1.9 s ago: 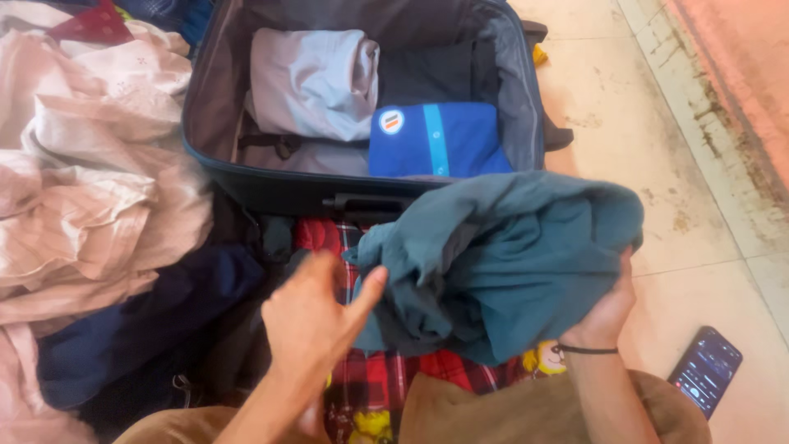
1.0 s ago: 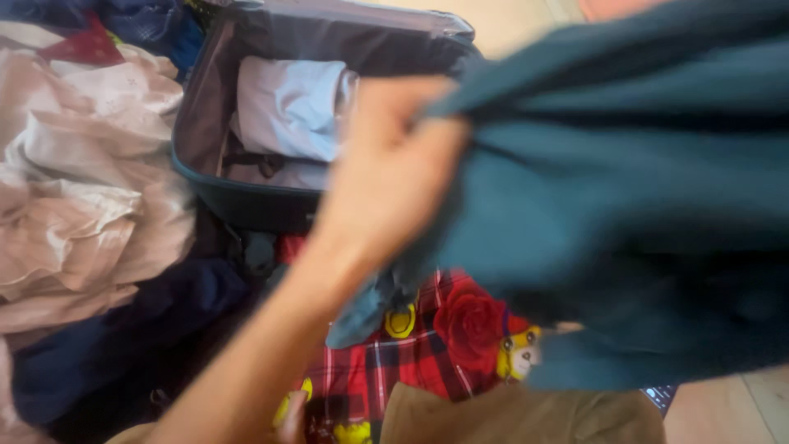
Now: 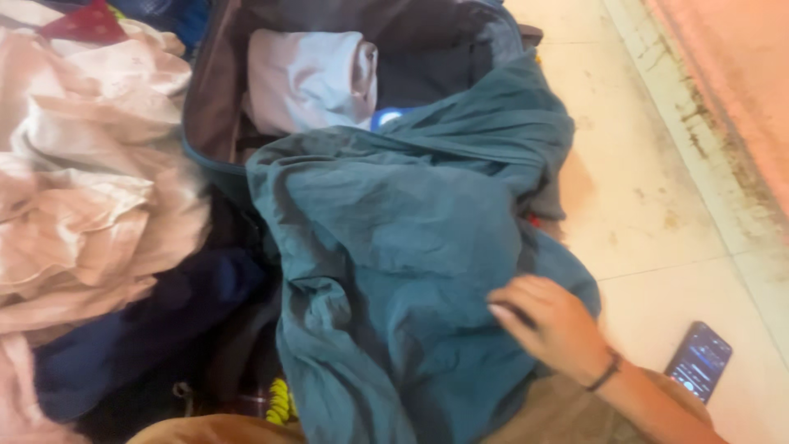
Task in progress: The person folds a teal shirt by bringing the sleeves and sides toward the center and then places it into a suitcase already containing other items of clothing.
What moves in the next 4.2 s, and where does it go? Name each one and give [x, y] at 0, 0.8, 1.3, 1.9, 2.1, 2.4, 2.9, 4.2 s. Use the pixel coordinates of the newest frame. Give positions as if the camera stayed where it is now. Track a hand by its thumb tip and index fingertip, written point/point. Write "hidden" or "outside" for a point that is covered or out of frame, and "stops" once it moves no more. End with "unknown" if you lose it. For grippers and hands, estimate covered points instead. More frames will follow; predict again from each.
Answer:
teal shirt: [419, 253] [424, 267] [405, 259] [418, 235] [418, 233] [412, 235] [419, 276] [413, 326]
left hand: [182, 333]/[185, 333] [254, 250]/[268, 256] [235, 237]/[265, 250] [313, 290]/[281, 267] [321, 279]/[294, 250] [319, 265]/[306, 243] [306, 369]/[290, 357] [293, 274]/[269, 254]
right hand: [491, 318]/[486, 299] [634, 361]/[612, 321] [600, 300]/[583, 286] [439, 324]/[441, 273] [439, 310]/[453, 248] [482, 266]/[513, 229] [499, 374]/[507, 345] [544, 286]/[581, 268]

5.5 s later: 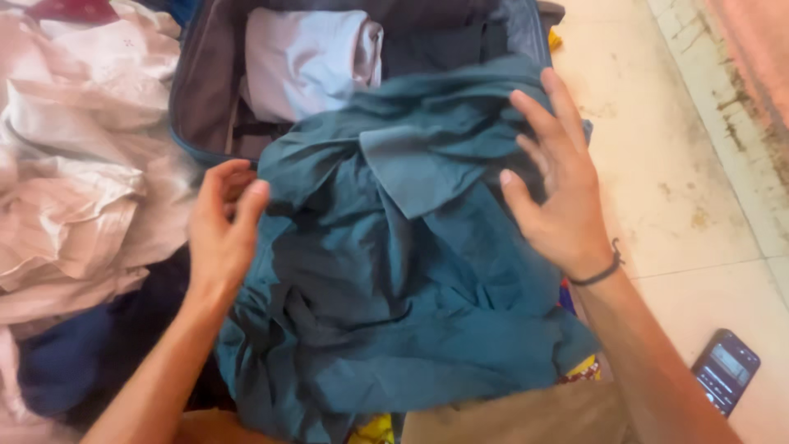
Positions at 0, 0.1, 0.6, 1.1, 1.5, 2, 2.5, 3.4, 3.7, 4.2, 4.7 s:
teal shirt: [401, 259] [403, 258] [401, 292] [408, 280] [396, 327] [394, 324] [393, 327] [384, 286] [391, 280] [389, 277] [391, 283]
left hand: [255, 181]/[241, 159] [290, 192]/[256, 167] [276, 276]/[253, 269] [238, 213]/[263, 216] [247, 288]/[220, 309] [266, 244]/[280, 268] [291, 240]/[293, 260] [236, 189]/[283, 215] [259, 200]/[274, 215] [256, 196]/[247, 192] [385, 314]/[382, 269]
right hand: [509, 169]/[529, 86] [511, 168]/[508, 96] [534, 223]/[545, 189] [609, 256]/[603, 263] [599, 355]/[585, 323] [530, 245]/[531, 237] [404, 234]/[414, 235] [401, 0]/[413, 1] [511, 166]/[507, 149] [541, 227]/[550, 212] [432, 303]/[431, 260]

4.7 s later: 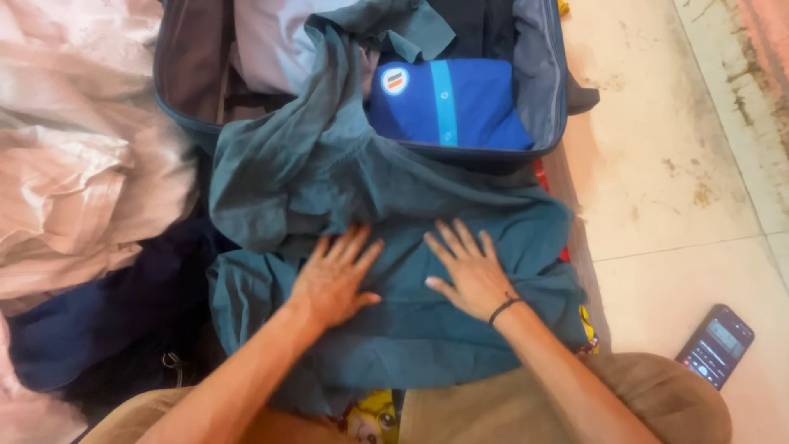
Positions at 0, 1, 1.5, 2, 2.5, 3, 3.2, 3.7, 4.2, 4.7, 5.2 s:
teal shirt: [388, 259] [385, 244] [392, 229] [391, 262] [393, 252] [383, 257] [376, 260] [389, 228] [398, 225] [378, 225] [369, 235]
left hand: [382, 291]/[379, 245] [359, 257]/[351, 247] [250, 272]/[251, 271] [305, 410]/[285, 382] [366, 356]/[365, 309] [253, 400]/[249, 368] [284, 304]/[265, 280] [234, 153]/[248, 168] [227, 191]/[224, 216] [319, 344]/[270, 306] [225, 326]/[213, 307]
right hand: [430, 279]/[429, 235] [503, 250]/[509, 236] [614, 255]/[632, 246] [579, 363]/[579, 337] [481, 331]/[467, 278] [518, 367]/[514, 340] [537, 287]/[541, 272] [307, 370]/[307, 335] [574, 200]/[545, 182] [530, 273]/[543, 248] [525, 298]/[503, 270]

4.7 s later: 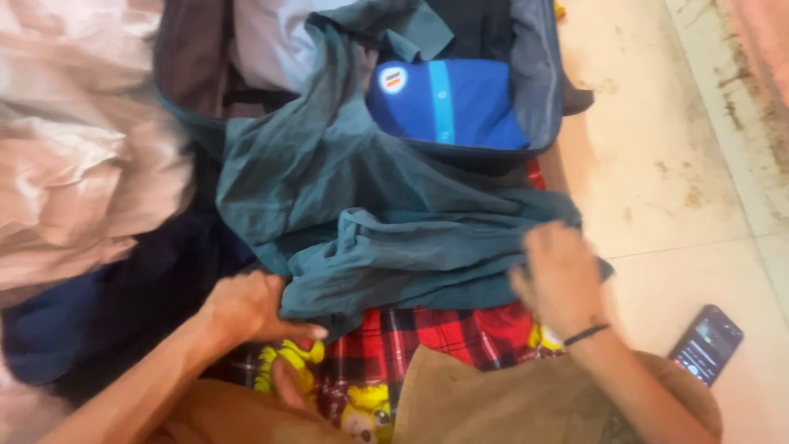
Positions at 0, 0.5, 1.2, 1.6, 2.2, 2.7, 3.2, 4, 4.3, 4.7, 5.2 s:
teal shirt: [376, 222] [368, 232] [383, 240] [387, 248] [387, 273] [372, 270] [405, 284] [410, 290] [409, 283] [407, 288] [407, 276]
left hand: [316, 339]/[269, 301] [223, 320]/[212, 301] [357, 303]/[348, 262] [280, 125]/[248, 106] [286, 288]/[265, 278] [309, 250]/[306, 226] [307, 330]/[288, 303] [329, 239]/[315, 229] [293, 191]/[260, 199] [292, 224]/[266, 211] [363, 255]/[347, 211]
right hand: [526, 272]/[538, 248] [520, 296]/[499, 269] [522, 271]/[523, 246] [515, 198]/[527, 166] [533, 324]/[526, 290] [369, 107]/[353, 73] [576, 220]/[572, 225] [484, 274]/[487, 255] [510, 258]/[518, 243] [525, 255]/[528, 253] [479, 245]/[481, 218]

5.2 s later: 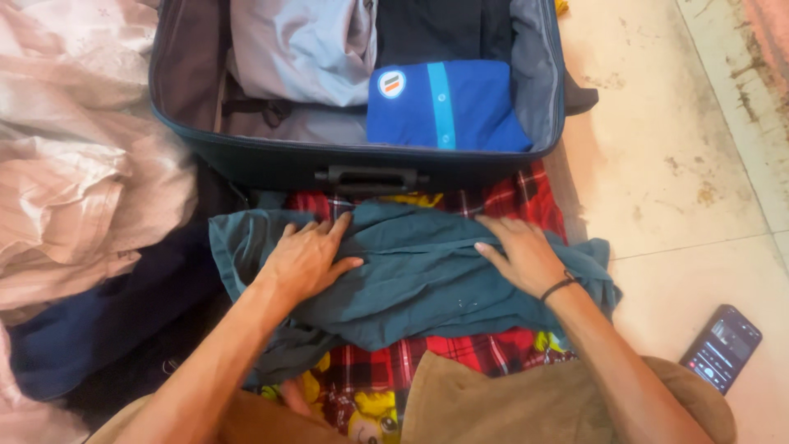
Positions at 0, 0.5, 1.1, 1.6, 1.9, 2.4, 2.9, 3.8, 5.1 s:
teal shirt: [407, 277] [400, 287] [403, 283] [390, 256] [390, 258] [395, 262] [397, 269] [409, 259] [378, 260]
left hand: [361, 258]/[344, 214] [353, 249]/[308, 248] [338, 261]/[296, 235] [355, 245]/[342, 205] [373, 280]/[372, 226] [378, 301]/[373, 237] [190, 261]/[198, 267] [302, 244]/[275, 242] [338, 250]/[319, 247]
right hand: [480, 244]/[482, 216] [484, 234]/[495, 232] [540, 273]/[551, 255] [550, 233]/[589, 199] [565, 229]/[579, 200] [455, 277]/[465, 220] [461, 275]/[470, 220] [462, 269]/[471, 217] [455, 265]/[461, 211]

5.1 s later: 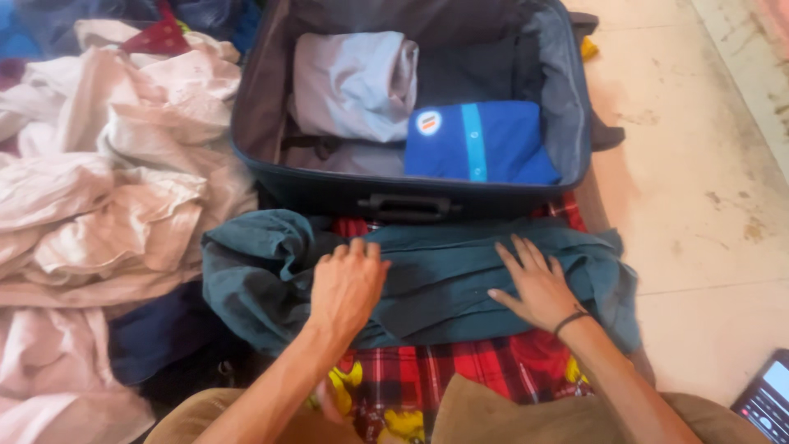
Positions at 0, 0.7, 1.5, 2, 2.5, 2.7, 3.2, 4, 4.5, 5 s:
teal shirt: [417, 284] [416, 287] [389, 288] [381, 289] [385, 287] [382, 289] [385, 288] [396, 290] [399, 293] [367, 288]
left hand: [381, 272]/[365, 268] [416, 313]/[406, 250] [397, 318]/[397, 260] [397, 316]/[397, 258] [396, 315]/[397, 258] [396, 316]/[398, 259] [397, 316]/[398, 257] [398, 316]/[401, 259] [399, 317]/[401, 260] [429, 286]/[411, 273]
right hand: [491, 294]/[498, 243] [506, 287]/[518, 238] [539, 273]/[574, 235] [537, 286]/[564, 241] [571, 263]/[614, 234] [594, 266]/[641, 254] [593, 244]/[621, 230] [614, 252]/[601, 256] [596, 267]/[610, 259] [523, 269]/[545, 250]

